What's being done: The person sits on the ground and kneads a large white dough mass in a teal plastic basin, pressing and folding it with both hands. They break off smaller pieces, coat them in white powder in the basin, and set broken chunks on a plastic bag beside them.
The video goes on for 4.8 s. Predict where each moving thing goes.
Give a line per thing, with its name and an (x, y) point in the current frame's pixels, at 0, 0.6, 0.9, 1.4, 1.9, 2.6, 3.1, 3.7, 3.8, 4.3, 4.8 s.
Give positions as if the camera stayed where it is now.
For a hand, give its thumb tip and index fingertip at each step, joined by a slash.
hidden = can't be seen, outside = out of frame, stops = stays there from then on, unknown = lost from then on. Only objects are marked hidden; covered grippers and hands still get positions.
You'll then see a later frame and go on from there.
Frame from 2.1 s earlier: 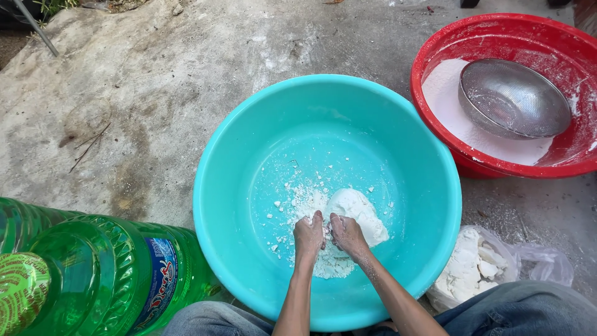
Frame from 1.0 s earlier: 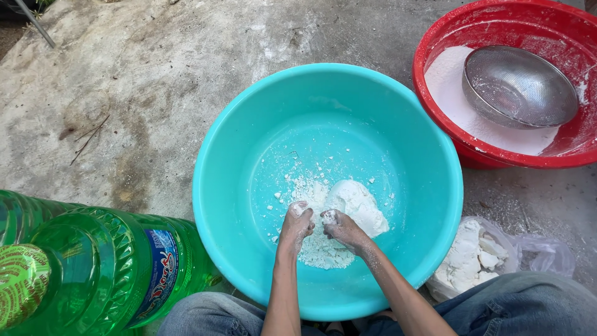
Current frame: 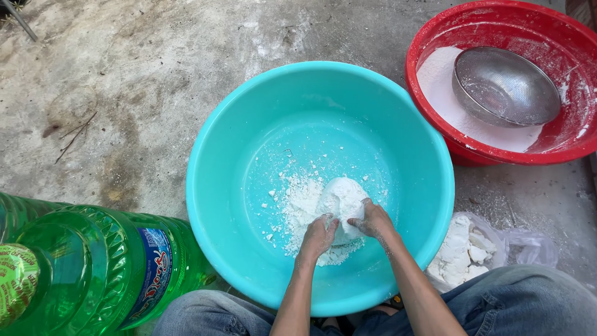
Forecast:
small white dough block: (354, 221) (339, 221) (350, 215) (378, 210) (377, 173) stops
crumbly white dough piece: hidden (322, 218) (323, 221) (324, 220) (322, 224) (319, 230) (324, 223) (322, 224) (316, 223) (321, 222) (329, 226)
left hand: (336, 220)/(330, 215) (331, 202)/(326, 207) (320, 200)/(326, 205) (310, 203)/(316, 200) (316, 206)/(320, 214) (322, 217)/(324, 219) (308, 207)/(317, 209) (299, 205)/(310, 217) (299, 206)/(309, 211) (310, 207)/(314, 212) (307, 207)/(311, 202)
right hand: (348, 223)/(366, 200) (337, 202)/(338, 217) (345, 196)/(339, 210) (348, 203)/(360, 192) (327, 209)/(330, 218) (326, 221)/(324, 224) (335, 212)/(327, 215) (319, 219)/(318, 220) (320, 218)/(318, 217) (327, 212)/(325, 219) (343, 210)/(329, 217)

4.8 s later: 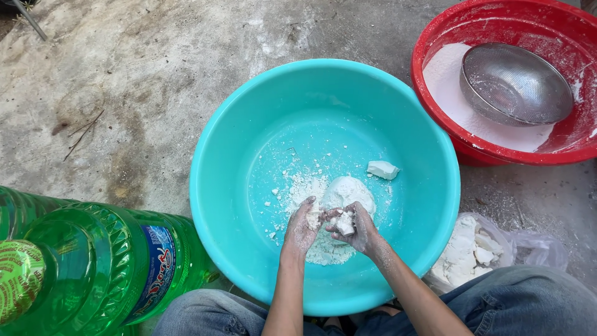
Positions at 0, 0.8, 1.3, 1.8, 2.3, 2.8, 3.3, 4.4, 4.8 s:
left hand: (311, 203)/(315, 198) (340, 207)/(329, 204) (324, 207)/(323, 214) (321, 212)/(324, 207) (302, 217)/(308, 229) (292, 220)/(287, 219) (303, 204)/(299, 200) (316, 241)/(303, 237) (323, 225)/(315, 223)
right hand: (346, 207)/(333, 213) (349, 205)/(339, 204) (334, 214)/(327, 219) (336, 214)/(330, 210) (340, 212)/(339, 234) (326, 230)/(328, 241) (325, 245)/(321, 245) (324, 256)/(324, 257) (320, 238)/(320, 231)

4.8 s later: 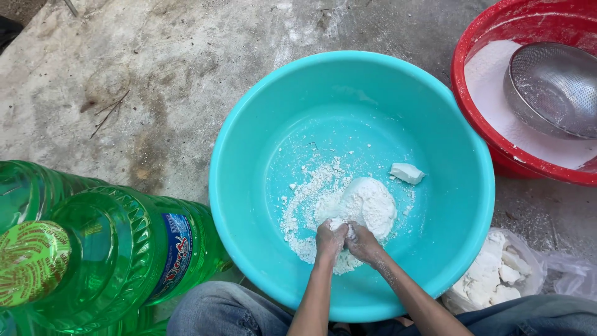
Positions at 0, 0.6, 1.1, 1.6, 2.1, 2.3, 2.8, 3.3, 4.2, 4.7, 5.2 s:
left hand: (346, 224)/(338, 221) (333, 212)/(340, 222) (359, 221)/(358, 209) (336, 202)/(343, 218) (345, 212)/(347, 206) (338, 208)/(340, 214) (322, 209)/(320, 210) (337, 236)/(317, 225) (346, 197)/(359, 212) (346, 214)/(345, 224) (342, 218)/(339, 211)
right hand: (342, 237)/(342, 230) (357, 210)/(344, 215) (360, 204)/(335, 203) (352, 210)/(330, 215) (355, 212)/(345, 213) (351, 214)/(338, 217) (345, 239)/(348, 247) (352, 262)/(352, 267) (361, 202)/(345, 210) (352, 216)/(343, 219) (355, 221)/(355, 235)

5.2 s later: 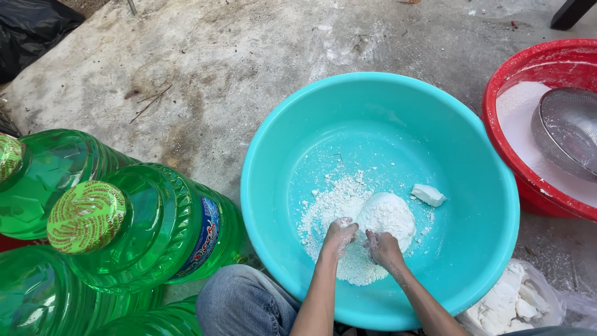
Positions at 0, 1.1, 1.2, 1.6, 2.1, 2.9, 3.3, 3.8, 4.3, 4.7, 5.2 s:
small white dough block: (428, 195) (428, 195) (428, 195) (428, 195) (424, 189) (375, 240) (381, 228) (374, 240) (381, 233) (372, 241) (374, 248)
left hand: (354, 228)/(352, 221) (348, 229)/(342, 235) (348, 232)/(339, 230) (356, 242)/(342, 230) (355, 241)/(345, 231) (374, 217)/(364, 223) (380, 220)/(374, 208) (354, 204)/(364, 213) (378, 206)/(373, 209) (344, 201)/(358, 213) (372, 207)/(368, 217)
right hand: (368, 232)/(366, 246) (376, 242)/(423, 215) (377, 241)/(421, 215) (386, 235)/(423, 214) (421, 204)/(432, 186) (383, 222)/(374, 235) (389, 217)/(384, 223) (369, 216)/(362, 233) (382, 212)/(371, 224) (365, 223)/(359, 237) (374, 218)/(362, 240)

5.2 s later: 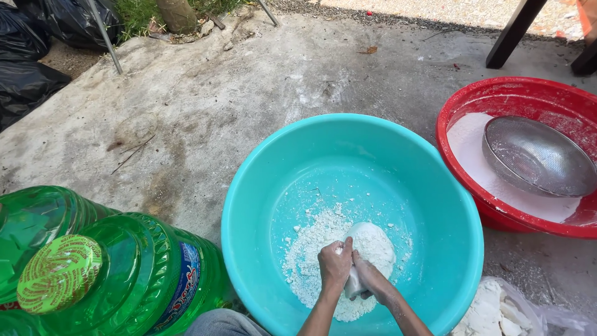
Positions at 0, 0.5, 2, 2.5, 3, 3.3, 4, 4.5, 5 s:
small white dough block: (354, 281) (356, 274) (358, 270) (352, 270) (352, 267) (353, 258) (349, 259) (347, 262) (353, 258)
left hand: (351, 241)/(348, 250) (351, 250)/(359, 251) (338, 247)/(341, 245) (335, 257)/(335, 260) (336, 252)/(336, 264) (335, 250)/(337, 250) (336, 259)/(336, 254) (347, 246)/(344, 260) (340, 244)/(348, 249)
right hand: (355, 252)/(346, 274) (355, 259)/(351, 279) (355, 252)/(351, 257) (353, 257)/(348, 261) (357, 250)/(349, 257) (356, 251)/(352, 258) (353, 253)/(352, 261) (353, 251)/(356, 257) (362, 245)/(354, 249)

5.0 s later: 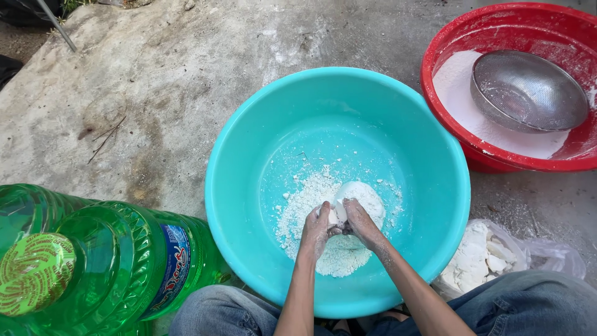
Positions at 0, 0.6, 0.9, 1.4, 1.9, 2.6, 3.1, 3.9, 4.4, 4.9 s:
left hand: (325, 203)/(334, 207) (333, 211)/(333, 216) (323, 209)/(328, 223) (330, 217)/(331, 213) (311, 212)/(320, 223) (313, 209)/(320, 226) (329, 210)/(330, 211) (344, 210)/(343, 211) (321, 214)/(325, 208) (326, 211)/(327, 209)
right hand: (348, 200)/(341, 206) (334, 211)/(334, 214) (337, 211)/(336, 211) (336, 209)/(337, 217) (330, 224)/(326, 216) (339, 210)/(331, 216) (338, 214)/(333, 208) (353, 202)/(345, 225) (328, 223)/(323, 230) (333, 227)/(330, 227)

